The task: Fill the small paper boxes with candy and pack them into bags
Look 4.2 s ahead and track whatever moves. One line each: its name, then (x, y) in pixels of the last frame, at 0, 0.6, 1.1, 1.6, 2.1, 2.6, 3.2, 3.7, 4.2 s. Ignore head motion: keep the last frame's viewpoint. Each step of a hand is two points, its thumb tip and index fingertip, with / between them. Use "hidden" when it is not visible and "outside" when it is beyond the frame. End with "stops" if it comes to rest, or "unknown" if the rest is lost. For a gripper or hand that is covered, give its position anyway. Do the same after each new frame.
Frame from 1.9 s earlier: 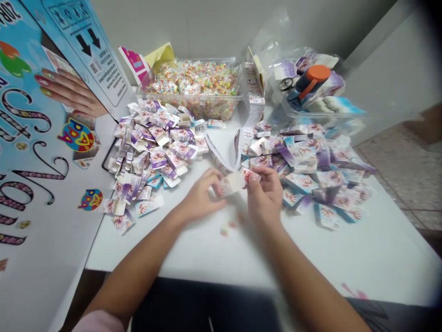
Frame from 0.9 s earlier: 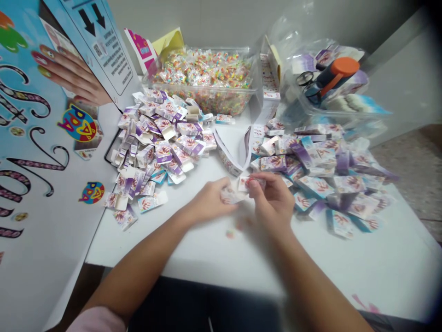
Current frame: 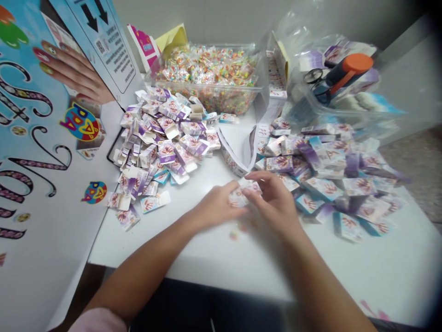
small printed paper box: (242, 195) (235, 187) (230, 193) (237, 188) (228, 192) (229, 206) (227, 207) hidden hidden
left hand: (253, 211)/(244, 200) (248, 194)/(236, 189) (235, 185)/(239, 188) (242, 191)/(237, 196) (234, 186)/(238, 195) (216, 170)/(252, 193) (222, 172)/(244, 207) (217, 162)/(236, 187) (214, 162)/(231, 186)
right hand: (246, 191)/(248, 183) (245, 196)/(243, 188) (244, 205)/(235, 191) (238, 205)/(235, 197) (236, 205)/(228, 192) (239, 196)/(237, 190) (231, 206)/(232, 206) (359, 168)/(341, 163) (240, 173)/(245, 180)

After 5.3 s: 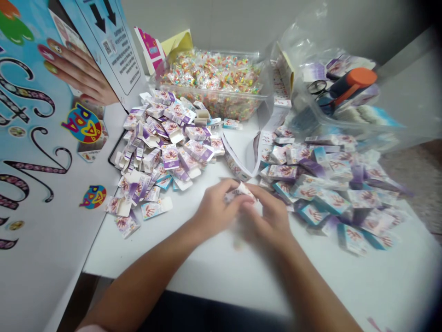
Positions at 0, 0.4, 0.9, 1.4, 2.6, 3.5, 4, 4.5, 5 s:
small printed paper box: hidden hidden hidden hidden (226, 186) (243, 195) (238, 196) (241, 194) (243, 196)
nail sticker sheet: (240, 192) (249, 192) (248, 191) (260, 188) hidden (262, 196) (250, 190) hidden hidden
left hand: (250, 195)/(245, 198) (250, 199)/(245, 198) (248, 200)/(246, 201) (220, 179)/(212, 182) (225, 192)/(226, 187) (245, 208)/(243, 187) (246, 205)/(243, 190) (251, 211)/(243, 198) (249, 210)/(247, 196)
right hand: (246, 202)/(241, 186) (263, 191)/(254, 191) (251, 202)/(248, 188) (267, 191)/(266, 182) (241, 237)/(235, 238) (270, 191)/(269, 187) (254, 198)/(246, 191) (243, 203)/(241, 187) (244, 206)/(239, 205)

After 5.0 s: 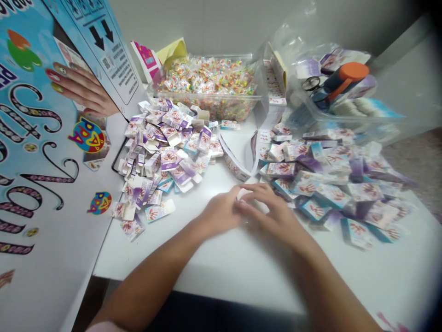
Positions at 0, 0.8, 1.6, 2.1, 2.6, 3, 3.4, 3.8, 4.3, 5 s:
small printed paper box: (243, 196) (240, 197) (233, 196) (234, 206) (237, 206) (234, 204) (232, 206) hidden hidden hidden
left hand: (249, 210)/(247, 195) (251, 212)/(249, 198) (237, 192)/(241, 194) (231, 181)/(243, 192) (240, 189)/(246, 199) (240, 193)/(241, 198) (236, 193)/(240, 189) (235, 183)/(238, 188) stops
right hand: (243, 205)/(240, 205) (243, 203)/(237, 202) (240, 203)/(236, 197) (241, 199)/(236, 197) (241, 199)/(241, 204) (238, 207)/(232, 204) (238, 204)/(234, 198) (338, 179)/(342, 180) (242, 193)/(247, 173) (246, 195)/(250, 179)

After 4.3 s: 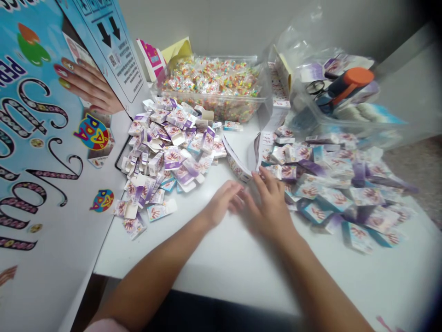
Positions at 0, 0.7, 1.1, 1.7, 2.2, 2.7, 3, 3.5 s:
nail sticker sheet: hidden (240, 170) (276, 161) (266, 193) (273, 205) (260, 190) (248, 197) (262, 196)
left hand: (241, 184)/(243, 192) (240, 184)/(243, 192) (238, 183)/(241, 192) (248, 199)/(241, 173) (257, 209)/(256, 212) (251, 200)/(251, 204) (255, 200)/(247, 189) (254, 207)/(254, 206)
right hand: (246, 194)/(251, 174) (249, 196)/(253, 180) (250, 195)/(252, 197) (268, 204)/(291, 207) (307, 187)/(296, 194) (265, 196)/(270, 181) (262, 202)/(253, 196) (264, 197)/(264, 190)

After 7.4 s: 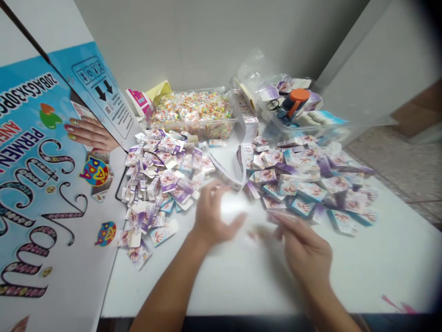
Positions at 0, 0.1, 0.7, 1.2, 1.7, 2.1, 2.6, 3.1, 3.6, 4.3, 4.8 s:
small printed paper box: hidden hidden (176, 190) (220, 198) (230, 201) (231, 203) (229, 198) (232, 210) (236, 201) (238, 214) (232, 204)
nail sticker sheet: (276, 218) (281, 220) (265, 225) (265, 219) (253, 191) (251, 190) (245, 191) (251, 190) (248, 195) hidden hidden
small wrapped candy: (262, 234) (262, 234) hidden hidden (256, 191) (253, 189) (250, 190) hidden hidden hidden hidden
left hand: (242, 213)/(230, 189) (219, 195)/(209, 179) (197, 190)/(189, 175) (227, 197)/(223, 184) (225, 208)/(239, 199) (225, 211)/(232, 197) (214, 206)/(224, 187) (240, 220)/(233, 198) (245, 212)/(235, 204) (262, 233)/(251, 215) (255, 225)/(243, 199)
right hand: (283, 225)/(274, 215) (290, 232)/(277, 221) (264, 237)/(257, 230) (265, 225)/(261, 223) (257, 188)/(255, 181) (253, 186)/(252, 182) (253, 187)/(247, 184) (254, 187)/(252, 183) (246, 192)/(246, 189) (245, 207)/(240, 208) (238, 208)/(229, 207)

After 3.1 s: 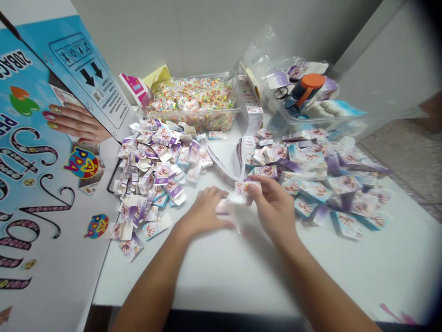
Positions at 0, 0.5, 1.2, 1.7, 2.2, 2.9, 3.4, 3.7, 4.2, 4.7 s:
small printed paper box: (227, 207) (230, 199) (230, 212) (225, 202) (220, 207) (221, 201) (217, 211) (222, 208) (217, 204) hidden
left hand: (233, 218)/(228, 194) (239, 210)/(229, 201) (254, 234)/(245, 213) (247, 226)/(237, 196) unknown
right hand: (249, 185)/(248, 180) (240, 190)/(241, 186) (238, 206)/(234, 206) (231, 206)/(222, 205) (224, 215)/(220, 205) (227, 210)/(223, 203) (225, 211)/(218, 206) (226, 202)/(224, 205) (218, 217)/(212, 213) unknown

